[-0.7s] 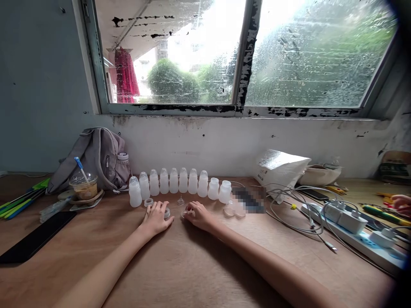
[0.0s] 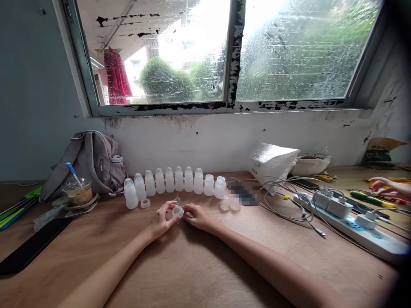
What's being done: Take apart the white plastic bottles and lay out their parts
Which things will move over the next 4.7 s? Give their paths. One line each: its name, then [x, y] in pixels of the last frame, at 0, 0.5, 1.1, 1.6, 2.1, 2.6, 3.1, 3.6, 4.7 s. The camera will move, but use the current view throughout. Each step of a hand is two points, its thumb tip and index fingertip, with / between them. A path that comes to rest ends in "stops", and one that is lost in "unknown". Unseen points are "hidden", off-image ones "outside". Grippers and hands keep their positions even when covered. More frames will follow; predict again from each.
white plastic baby bottle: [209, 186] [209, 186] [209, 186] [209, 186] [209, 186] [209, 186] [209, 182] [202, 197] [187, 214]
white screw ring: [177, 211] [178, 218] [179, 219] [181, 214] [186, 212] [186, 213] [180, 208] [179, 208] [176, 210]
clear silicone nipple: [182, 215] [183, 213] [180, 217] [181, 212] [184, 212] [182, 212] [176, 209] [175, 208] hidden
left hand: [179, 217]/[178, 203] [181, 220]/[181, 211] [178, 213]/[178, 215] [178, 209]/[179, 207] [183, 219]/[186, 212] [183, 212]/[182, 208] [178, 208]/[178, 210] [177, 207]/[177, 209] [174, 205]/[172, 213]
right hand: [185, 215]/[181, 214] [190, 212]/[183, 210] [188, 218]/[179, 213] [186, 213]/[183, 210] [190, 213]/[186, 206] [189, 212]/[185, 207] [203, 188]/[202, 179] [202, 183]/[203, 184] [186, 222]/[184, 204]

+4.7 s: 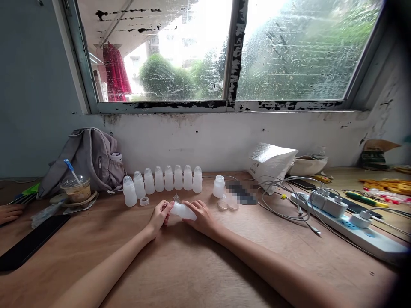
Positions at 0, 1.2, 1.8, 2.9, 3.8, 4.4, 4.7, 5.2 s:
left hand: [173, 203]/[171, 211] [174, 207]/[175, 202] [173, 205]/[175, 201] [172, 203]/[170, 212] [172, 203]/[168, 216] [172, 204]/[167, 217] [171, 203]/[166, 219] [172, 204]/[173, 199]

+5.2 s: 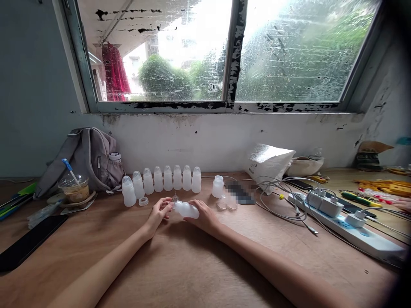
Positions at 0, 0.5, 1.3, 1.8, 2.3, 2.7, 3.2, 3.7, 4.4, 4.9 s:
white plastic baby bottle: [188, 210] [188, 213] [190, 221] [182, 219] [176, 217] [176, 218] [177, 223] [179, 227] [183, 218] [185, 209]
white screw ring: [178, 207] [178, 210] [178, 210] [174, 203] [176, 199] [185, 206] [191, 216] [193, 222] [192, 213] [185, 197]
clear silicone nipple: [173, 205] [172, 205] [171, 204] [171, 195] [175, 192] [190, 201] [198, 214] [200, 221] hidden hidden
clear bottle cap: [222, 203] [222, 203] [222, 203] [222, 203] [222, 203] [203, 196] [200, 215] [202, 221] [199, 212] [186, 192]
left hand: [172, 204]/[172, 199] [176, 206]/[177, 203] [175, 206]/[181, 207] [181, 209]/[186, 208] [177, 206]/[178, 204] [180, 211]/[181, 206] [184, 221]/[187, 213] [186, 226]/[189, 218] [186, 224]/[188, 210] [190, 222]/[188, 211]
right hand: [187, 219]/[188, 205] [185, 220]/[186, 207] [186, 212]/[183, 216] [185, 206]/[180, 215] [219, 198]/[221, 195] [208, 195]/[206, 193] [204, 214]/[202, 210] [204, 220]/[203, 217] [202, 213]/[199, 207] [186, 196]/[182, 189]

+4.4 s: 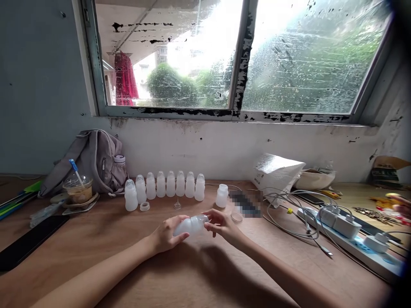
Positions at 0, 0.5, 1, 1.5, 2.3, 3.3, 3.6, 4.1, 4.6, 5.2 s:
white plastic baby bottle: [185, 228] [188, 218] [189, 218] [209, 193] stops
white screw ring: [195, 223] [189, 205] [189, 206] [211, 185] stops
white screw ring: [145, 206] [145, 206] [145, 206] [145, 206] hidden [167, 205] [173, 215] [173, 219] [186, 205] [189, 205]
clear silicone nipple: [178, 204] [178, 204] [178, 204] [178, 204] [178, 204] [172, 220] [181, 215] [180, 216] [186, 206] [188, 205]
clear bottle cap: [202, 222] [189, 200] [189, 200] [212, 180] stops
left hand: [189, 234]/[191, 219] [192, 232]/[190, 219] [192, 232]/[189, 220] [190, 228]/[188, 216] [163, 209]/[160, 201] [170, 207]/[170, 201] [177, 220]/[176, 210] [177, 222]/[176, 212] [185, 200]/[186, 203] [184, 209]/[188, 202]
right hand: [206, 224]/[202, 217] [189, 205]/[186, 196] [187, 203]/[185, 197] [210, 182]/[211, 177] [184, 205]/[180, 199] [181, 221]/[171, 221] [187, 212]/[180, 214] [187, 213]/[180, 214] [189, 206]/[187, 203] [191, 204]/[193, 203]

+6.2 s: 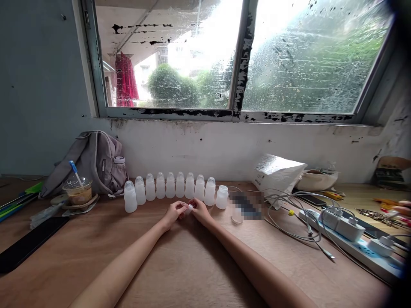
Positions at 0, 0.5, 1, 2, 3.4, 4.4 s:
white plastic baby bottle: [222, 198] [222, 198] [224, 193] [195, 205] stops
white screw ring: [189, 209] [188, 208] [188, 208] [185, 205] [181, 206] [184, 204]
left hand: [188, 205]/[189, 207] [186, 202]/[186, 208] [185, 203]/[187, 206] [183, 199]/[183, 207] [178, 197]/[178, 212] [182, 199]/[182, 204]
right hand: [188, 207]/[188, 205] [226, 184]/[227, 181] [223, 195]/[226, 188] [198, 214]/[193, 200] [194, 211]/[187, 198] [193, 215]/[191, 202]

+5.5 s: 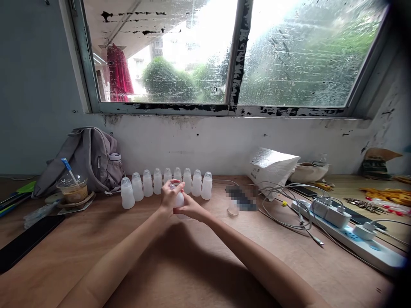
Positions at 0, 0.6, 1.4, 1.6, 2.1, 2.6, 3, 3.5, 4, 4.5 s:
white plastic baby bottle: [178, 198] [184, 213] [188, 202] [185, 207] [191, 211] [196, 214] stops
white screw ring: [175, 187] [178, 196] [185, 189] [187, 196] [192, 200] [196, 202] stops
clear silicone nipple: hidden hidden hidden [187, 192] [192, 194] [197, 196] [197, 195] hidden hidden hidden
clear bottle cap: [233, 209] [233, 209] [233, 209] [233, 209] [217, 190] [199, 180] [197, 191] [196, 193] [196, 197] [198, 199]
left hand: [184, 183]/[180, 183] [187, 190]/[190, 187] [195, 194]/[191, 186] [195, 203]/[193, 194] [199, 208]/[196, 199] [204, 226]/[201, 216] stops
right hand: [172, 212]/[171, 195] [184, 218]/[177, 216] [198, 207]/[193, 200] [225, 197]/[222, 192] [215, 192]/[211, 190] [205, 179]/[198, 174] [199, 190]/[196, 187] [191, 193]/[194, 190] [188, 196]/[197, 195] [191, 199]/[197, 195]

